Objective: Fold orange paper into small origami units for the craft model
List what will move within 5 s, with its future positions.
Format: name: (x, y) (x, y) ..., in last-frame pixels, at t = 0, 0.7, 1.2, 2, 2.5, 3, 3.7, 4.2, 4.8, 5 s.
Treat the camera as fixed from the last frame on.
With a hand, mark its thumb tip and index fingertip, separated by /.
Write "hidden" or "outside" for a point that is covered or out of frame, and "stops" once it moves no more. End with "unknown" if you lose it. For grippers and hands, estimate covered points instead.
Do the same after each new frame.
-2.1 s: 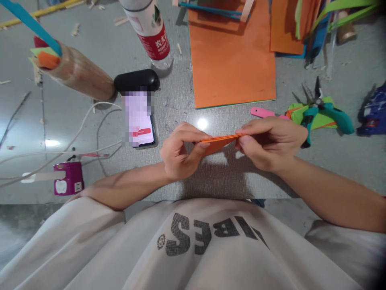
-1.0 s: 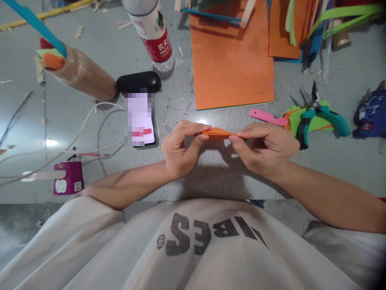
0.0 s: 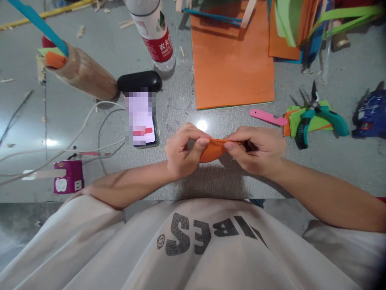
small folded orange paper: (213, 149) (213, 153) (212, 149) (223, 153) (215, 122) (222, 118) (224, 108) (225, 109) (222, 115) (225, 118)
left hand: (210, 137)/(209, 141) (214, 141)/(214, 143) (206, 128)/(205, 135) (225, 142)/(203, 152) (198, 112)/(187, 136) (226, 130)/(213, 129) (234, 142)/(216, 147) (234, 148)/(218, 148) (228, 145)/(215, 151) (230, 145)/(217, 151)
right hand: (221, 143)/(222, 148) (222, 145)/(224, 150) (214, 142)/(231, 148) (220, 138)/(233, 146) (233, 113)/(237, 109) (226, 119)/(243, 100) (228, 131)/(241, 114) (215, 134)/(225, 145) (273, 85)/(270, 107) (231, 121)/(238, 129)

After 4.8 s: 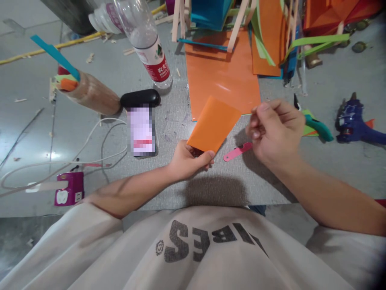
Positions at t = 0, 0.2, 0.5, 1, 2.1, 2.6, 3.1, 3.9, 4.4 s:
small folded orange paper: (214, 126) (217, 128) (222, 134) (195, 124) (207, 129) (209, 146) (213, 148) (220, 135) (216, 120)
pink utility knife: (240, 151) (240, 151) (240, 151) (236, 147) (239, 104) stops
left hand: (221, 152)/(211, 159) (222, 153)/(212, 159) (221, 153)/(212, 146) (207, 134)/(199, 137) (210, 137)/(206, 138) (202, 132)/(201, 144) (210, 148)/(212, 149) (210, 139)/(204, 144) (206, 132)/(201, 140)
right hand: (252, 101)/(255, 118) (220, 132)/(229, 138) (220, 133)/(236, 139) (244, 143)/(241, 147) (207, 146)/(220, 147) (211, 148)/(219, 153) (221, 148)/(214, 147) (227, 131)/(228, 139) (217, 133)/(232, 146)

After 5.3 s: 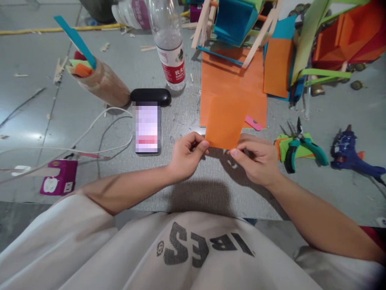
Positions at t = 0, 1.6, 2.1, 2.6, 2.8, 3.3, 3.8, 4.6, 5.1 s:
small folded orange paper: (225, 122) (217, 122) (217, 122) (215, 120) (222, 127) (229, 129) (213, 133) (220, 137) (211, 141)
left hand: (213, 139)/(204, 149) (212, 139)/(202, 148) (211, 139)/(202, 147) (210, 137)/(199, 143) (215, 143)/(207, 149) (214, 157)/(215, 128) unknown

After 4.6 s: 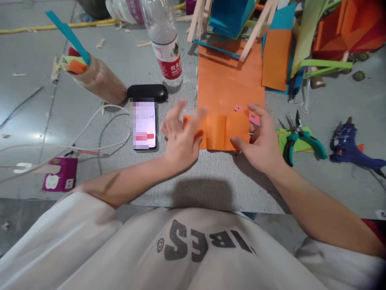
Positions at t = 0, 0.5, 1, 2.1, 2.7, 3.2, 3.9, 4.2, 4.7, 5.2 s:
small folded orange paper: (217, 132) (209, 137) stops
left hand: (200, 134)/(199, 112) (203, 150)/(210, 146) (207, 154)/(220, 149) (212, 158)/(218, 159) (212, 159)/(220, 159) (208, 158)/(223, 157) (205, 159)/(223, 155) (200, 157)/(223, 154) (215, 175)/(224, 154) (213, 172)/(224, 155)
right hand: (227, 137)/(243, 106) (230, 137)/(233, 123) (227, 136)/(234, 129) (224, 156)/(226, 160) (225, 159)/(229, 163) (227, 158)/(231, 162) (220, 149)/(221, 147) (219, 146)/(226, 152) (219, 141)/(216, 138) (218, 142)/(216, 142)

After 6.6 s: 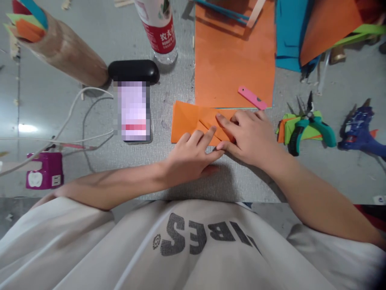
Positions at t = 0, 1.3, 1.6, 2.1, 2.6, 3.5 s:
left hand: (213, 164)/(219, 147) (207, 165)/(219, 137) (208, 166)/(214, 139) (210, 166)/(218, 139) (209, 165)/(218, 138) (207, 165)/(222, 142)
right hand: (213, 140)/(215, 117) (233, 142)/(240, 139) (235, 138)/(244, 142) (228, 135)/(238, 141) (227, 137)/(218, 127) (229, 138)/(227, 123)

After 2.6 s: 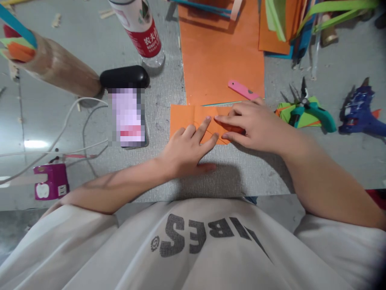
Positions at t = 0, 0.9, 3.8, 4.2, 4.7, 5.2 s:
small folded orange paper: (209, 125) (211, 125) (229, 127) (229, 126) (227, 132) (233, 146)
right hand: (223, 133)/(213, 124) (224, 133)/(222, 119) (212, 147)/(215, 145) (217, 146)/(214, 150) (220, 135)/(211, 125) (223, 132)/(231, 148)

